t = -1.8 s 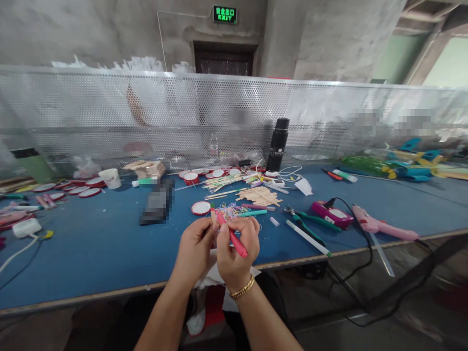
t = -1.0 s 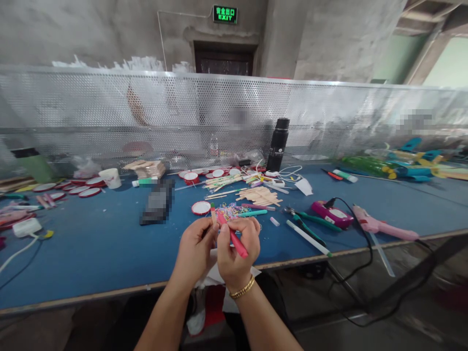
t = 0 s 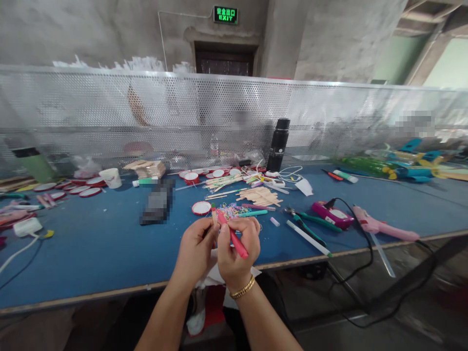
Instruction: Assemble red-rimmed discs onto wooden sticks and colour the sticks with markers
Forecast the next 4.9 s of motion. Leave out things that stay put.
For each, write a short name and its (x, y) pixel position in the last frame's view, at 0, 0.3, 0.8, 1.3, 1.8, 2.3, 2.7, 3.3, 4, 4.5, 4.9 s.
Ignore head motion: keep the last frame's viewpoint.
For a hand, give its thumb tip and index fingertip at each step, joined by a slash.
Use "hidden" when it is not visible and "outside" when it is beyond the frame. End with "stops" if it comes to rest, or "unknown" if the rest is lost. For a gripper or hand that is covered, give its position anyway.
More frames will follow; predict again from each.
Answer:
pink marker: (233, 236) (233, 235) (233, 237) (230, 237) (232, 237) (233, 238) (233, 238) (230, 238) (230, 237) (235, 224) (232, 221)
right hand: (227, 226)/(226, 230) (227, 225)/(227, 229) (227, 227)/(226, 232) (224, 228)/(224, 232) (227, 227)/(226, 232) (227, 227)/(226, 232) (226, 227)/(225, 232) (224, 228)/(224, 232) (226, 227)/(225, 231) (226, 217)/(224, 210) (222, 217)/(225, 207)

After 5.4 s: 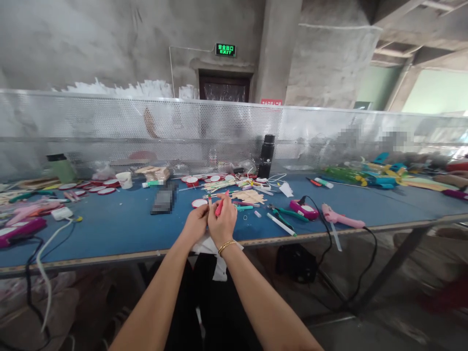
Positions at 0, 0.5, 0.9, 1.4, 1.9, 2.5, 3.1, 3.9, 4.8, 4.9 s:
pink marker: (222, 204) (220, 206) (222, 206) (222, 205) (222, 205) (225, 206) (221, 213) stops
right hand: (216, 206)/(216, 197) (214, 205)/(214, 197) (217, 205)/(216, 197) (217, 204)/(216, 197) (217, 206)/(217, 197) (219, 202)/(220, 195) (216, 207)/(216, 208) (214, 209)/(214, 213) stops

